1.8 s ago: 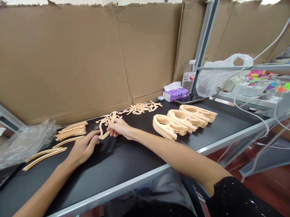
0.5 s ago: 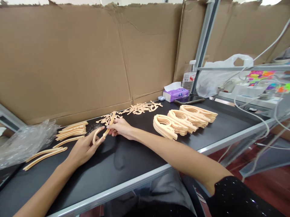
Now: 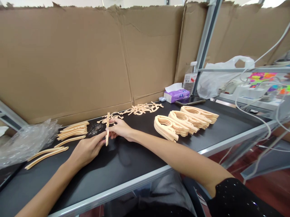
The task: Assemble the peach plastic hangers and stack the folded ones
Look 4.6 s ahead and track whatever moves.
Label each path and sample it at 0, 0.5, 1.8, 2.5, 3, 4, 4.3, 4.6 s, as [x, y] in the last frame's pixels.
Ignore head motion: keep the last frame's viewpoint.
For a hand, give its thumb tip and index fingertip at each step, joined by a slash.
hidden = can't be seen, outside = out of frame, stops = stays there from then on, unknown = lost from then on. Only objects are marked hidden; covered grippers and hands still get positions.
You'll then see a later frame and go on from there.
peach plastic hanger hook: [107, 137] [106, 128] [47, 121] [74, 124] [76, 125] [93, 127] [93, 126] [92, 124]
peach plastic hanger arm: [108, 122] [103, 136] hidden hidden hidden hidden hidden hidden
peach plastic hanger arm: [46, 156] [46, 156] [46, 156] [41, 159] [87, 145] [106, 127] [105, 130] [108, 127]
left hand: [103, 141]/[108, 133] [104, 139]/[102, 138] [65, 125]/[64, 128] [81, 130]/[81, 127] [86, 131]/[86, 132] [98, 136]/[98, 137] stops
right hand: [105, 130]/[106, 124] [115, 121]/[113, 120] [63, 156]/[70, 146] [71, 156]/[65, 142] [93, 145]/[92, 145] [110, 120]/[113, 123] [102, 123]/[107, 127] [101, 129]/[104, 133]

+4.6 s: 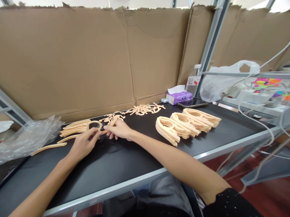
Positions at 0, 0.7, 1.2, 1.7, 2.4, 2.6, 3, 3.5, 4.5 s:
peach plastic hanger hook: [95, 122] [99, 122] [105, 133] [107, 136] [108, 136] [107, 135] [103, 136] [100, 134] [98, 135]
peach plastic hanger arm: [110, 125] [114, 123] [116, 121] [113, 121] [114, 122] [114, 122] [114, 122] [115, 122] [112, 124]
right hand: [104, 128]/[106, 131] [110, 125]/[111, 126] [110, 125]/[109, 124] [109, 123]/[106, 123] [108, 126]/[106, 127] [108, 126]/[107, 127] [109, 127]/[107, 129] [108, 127]/[107, 128] [108, 127]/[106, 131]

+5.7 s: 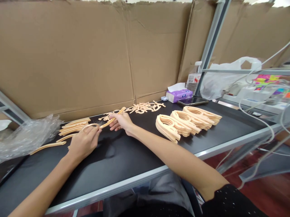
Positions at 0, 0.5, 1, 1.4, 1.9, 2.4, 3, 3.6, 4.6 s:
peach plastic hanger hook: [92, 125] [94, 114] [105, 108] [113, 119] [115, 119] [115, 119] [113, 120] [113, 120] [107, 124]
peach plastic hanger arm: hidden hidden [102, 128] [106, 130] [106, 132] [105, 133] [99, 137] [99, 137] [88, 144]
peach plastic hanger arm: [112, 119] [109, 127] [114, 123] [117, 125] [123, 126] [129, 127] [124, 128] [124, 128] [126, 132]
left hand: [99, 131]/[99, 131] [97, 130]/[98, 128] [100, 132]/[100, 131] [103, 135]/[103, 134] [103, 136]/[105, 134] [105, 140]/[110, 140] [101, 163]/[107, 150] [98, 154]/[105, 143] [125, 133]/[125, 135]
right hand: [109, 116]/[110, 120] [111, 118]/[111, 120] [115, 125]/[116, 128] [119, 127]/[118, 127] [117, 125]/[120, 127] [114, 135]/[116, 135] [112, 156]/[112, 151] [111, 156]/[111, 151] [142, 111]/[142, 111]

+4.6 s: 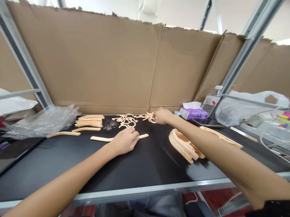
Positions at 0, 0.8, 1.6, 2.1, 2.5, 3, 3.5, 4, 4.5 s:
peach plastic hanger hook: [125, 125] [116, 124] [107, 122] stops
peach plastic hanger arm: [103, 139] [100, 136] [92, 137] [88, 140] stops
peach plastic hanger arm: [141, 137] [138, 136] [132, 135] [130, 134] [131, 134] [131, 134] [130, 133] [129, 131] [131, 130]
small curved peach hanger end piece: hidden hidden [126, 116] [135, 130] [136, 131] [137, 132] [136, 131] [142, 126] [148, 120]
left hand: [138, 137]/[137, 139] [132, 137]/[134, 139] [128, 134]/[125, 137] [128, 133]/[124, 137] [128, 134]/[125, 137] [128, 134]/[125, 137] [128, 133]/[124, 137] [128, 131]/[123, 135] [127, 131]/[124, 135]
right hand: [156, 119]/[155, 119] [151, 120]/[151, 122] [128, 117]/[127, 119] [138, 130]/[139, 135] [140, 131]/[137, 134] [140, 133]/[139, 137] [139, 131]/[137, 136] [137, 129]/[136, 134] [138, 133]/[133, 134]

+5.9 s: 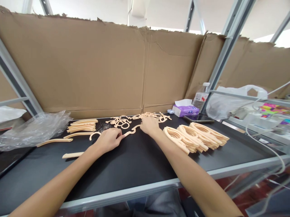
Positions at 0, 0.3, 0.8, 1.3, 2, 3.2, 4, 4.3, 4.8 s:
peach plastic hanger hook: [94, 133] [94, 133] [94, 135] [95, 140] [103, 142] [122, 104] [127, 104] [129, 107] [135, 108]
peach plastic hanger arm: [75, 155] [75, 154] [75, 154] [81, 150] [92, 151] [117, 125] [122, 126] [121, 130] [125, 128]
peach plastic hanger arm: [125, 135] [125, 135] [125, 135] [127, 137] [112, 145] [129, 119] [139, 119] [142, 119] [145, 118]
small curved peach hanger end piece: [135, 127] [136, 127] [136, 127] [136, 130] [139, 128] hidden hidden [161, 112] [162, 113]
small curved peach hanger end piece: hidden hidden hidden [136, 109] [105, 113] [114, 127] [116, 128] [113, 124] [113, 131]
left hand: [124, 135]/[119, 140] [124, 135]/[120, 140] [124, 136]/[120, 140] [127, 136]/[123, 140] [110, 117]/[109, 122] [119, 131]/[114, 133] [123, 130]/[114, 136] [116, 125]/[116, 129] [116, 133]/[114, 135]
right hand: [144, 123]/[143, 121] [142, 118]/[143, 120] [146, 125]/[144, 122] [141, 118]/[136, 115] [114, 137]/[114, 135] [128, 118]/[127, 119] [120, 124]/[121, 129] [123, 124]/[124, 128] [128, 122]/[129, 125]

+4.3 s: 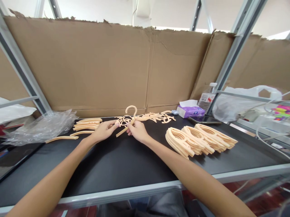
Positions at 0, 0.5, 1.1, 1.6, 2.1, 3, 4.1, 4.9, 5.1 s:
peach plastic hanger hook: [133, 107] [139, 107] [140, 107] [140, 107] [140, 107] [140, 107] [139, 107] [142, 105] [141, 104]
peach plastic hanger arm: [146, 119] [149, 118] [149, 117] [150, 117] [150, 117] [150, 116] [152, 115] stops
small curved peach hanger end piece: [165, 112] [166, 113] hidden hidden hidden hidden [167, 109] [170, 111] [170, 109]
small curved peach hanger end piece: [117, 123] [116, 130] [116, 134] [116, 135] [116, 135] [116, 136] [121, 132] stops
left hand: [120, 124]/[120, 128] [119, 132]/[118, 134] [119, 133]/[120, 134] [119, 133]/[121, 133] [119, 133]/[121, 134] [120, 135]/[121, 136] [120, 133]/[122, 135] stops
right hand: [127, 124]/[127, 127] [131, 121]/[132, 125] [132, 122]/[133, 125] [132, 122]/[132, 126] [131, 122]/[131, 126] [131, 122]/[131, 126] [131, 121]/[132, 124] [134, 119]/[134, 123] [134, 118]/[134, 122]

